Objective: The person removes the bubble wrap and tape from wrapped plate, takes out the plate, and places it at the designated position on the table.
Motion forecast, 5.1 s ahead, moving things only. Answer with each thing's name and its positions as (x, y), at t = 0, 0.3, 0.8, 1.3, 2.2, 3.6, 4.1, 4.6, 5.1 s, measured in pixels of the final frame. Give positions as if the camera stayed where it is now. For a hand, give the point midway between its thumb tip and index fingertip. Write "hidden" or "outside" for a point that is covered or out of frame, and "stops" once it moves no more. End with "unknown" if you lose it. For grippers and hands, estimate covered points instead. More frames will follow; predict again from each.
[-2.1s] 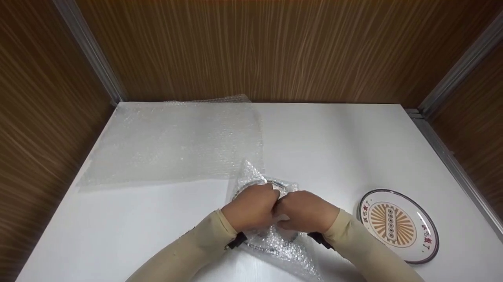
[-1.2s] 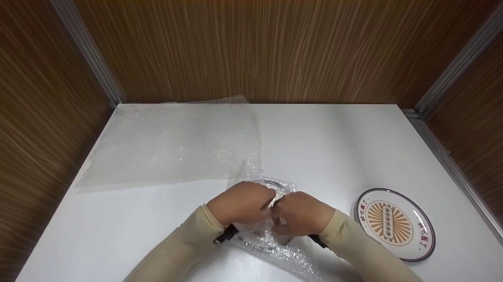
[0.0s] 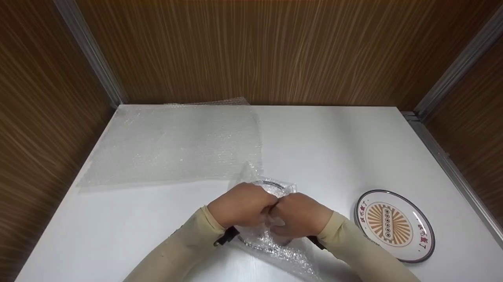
bubble wrap sheet: (264, 229) (264, 229) (261, 222) (259, 220) (257, 219) (252, 219) stops
left hand: (269, 209) (267, 210) (259, 198) (248, 187) (231, 168) (191, 168) (178, 181) (178, 186) (202, 169)

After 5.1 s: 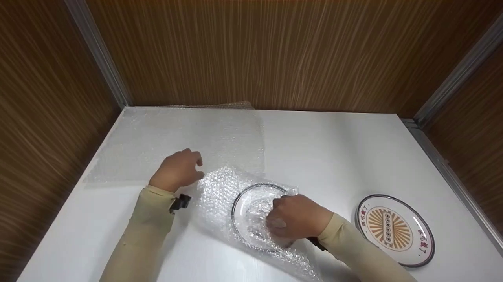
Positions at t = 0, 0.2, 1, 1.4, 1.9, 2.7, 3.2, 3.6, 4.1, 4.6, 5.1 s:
left hand: (207, 171) (238, 186) (230, 196) (236, 200) (237, 207) (254, 217) stops
right hand: (279, 226) (278, 226) (276, 225) (274, 207) (275, 208) (261, 232) (263, 234) (267, 234) (271, 234) (287, 235) (307, 221)

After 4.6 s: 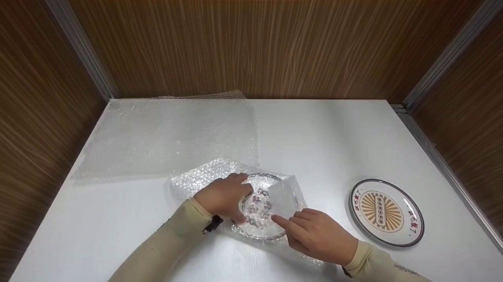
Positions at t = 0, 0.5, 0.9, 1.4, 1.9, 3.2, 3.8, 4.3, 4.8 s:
bubble wrap sheet: (255, 210) (258, 210) (261, 207) (264, 205) stops
left hand: (249, 207) (249, 210) (250, 207) (250, 206) (251, 205) (251, 199) (248, 198) (254, 222) (260, 225)
right hand: (285, 221) (304, 207) (318, 190) (338, 174) (347, 187) (337, 190) (290, 199) (282, 213) (281, 205)

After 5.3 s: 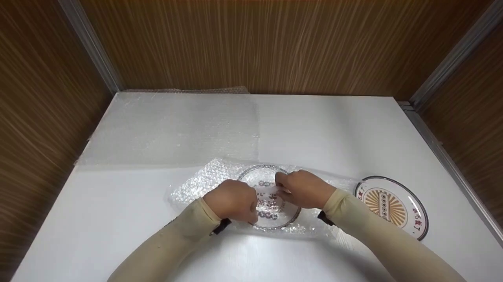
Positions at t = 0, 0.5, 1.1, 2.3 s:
bubble wrap sheet: (266, 200) (264, 201) (264, 203) (278, 201)
white plate with red characters and colored dots: (269, 197) (266, 198) (263, 201) (260, 206)
left hand: (251, 215) (251, 214) (243, 211) (240, 200)
right hand: (284, 190) (284, 194) (286, 187) (325, 146)

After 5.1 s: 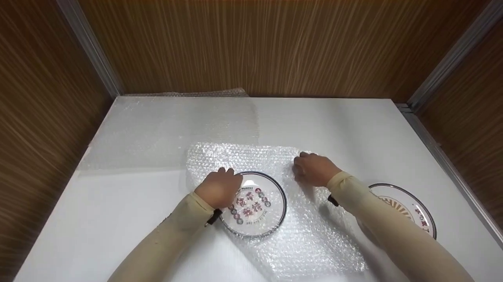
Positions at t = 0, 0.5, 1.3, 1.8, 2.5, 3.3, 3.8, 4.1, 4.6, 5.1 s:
bubble wrap sheet: (277, 205) (277, 204) (277, 205) (275, 205) (276, 206) (276, 206) (275, 206) (274, 206) (267, 208) (260, 200)
white plate with red characters and colored dots: (252, 204) (252, 204) (252, 204) (252, 204) (252, 204) (252, 204) (252, 204) (252, 204) (252, 204) (252, 193)
left hand: (237, 190) (237, 189) (237, 193) (265, 200) (269, 206) (277, 209) (274, 208) (264, 207) (216, 211) (184, 208)

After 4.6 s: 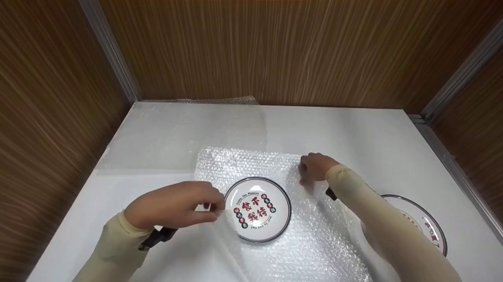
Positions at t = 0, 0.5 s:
bubble wrap sheet: (271, 214) (265, 206)
white plate with red characters and colored dots: (257, 209) (258, 198)
left hand: (221, 213) (190, 209)

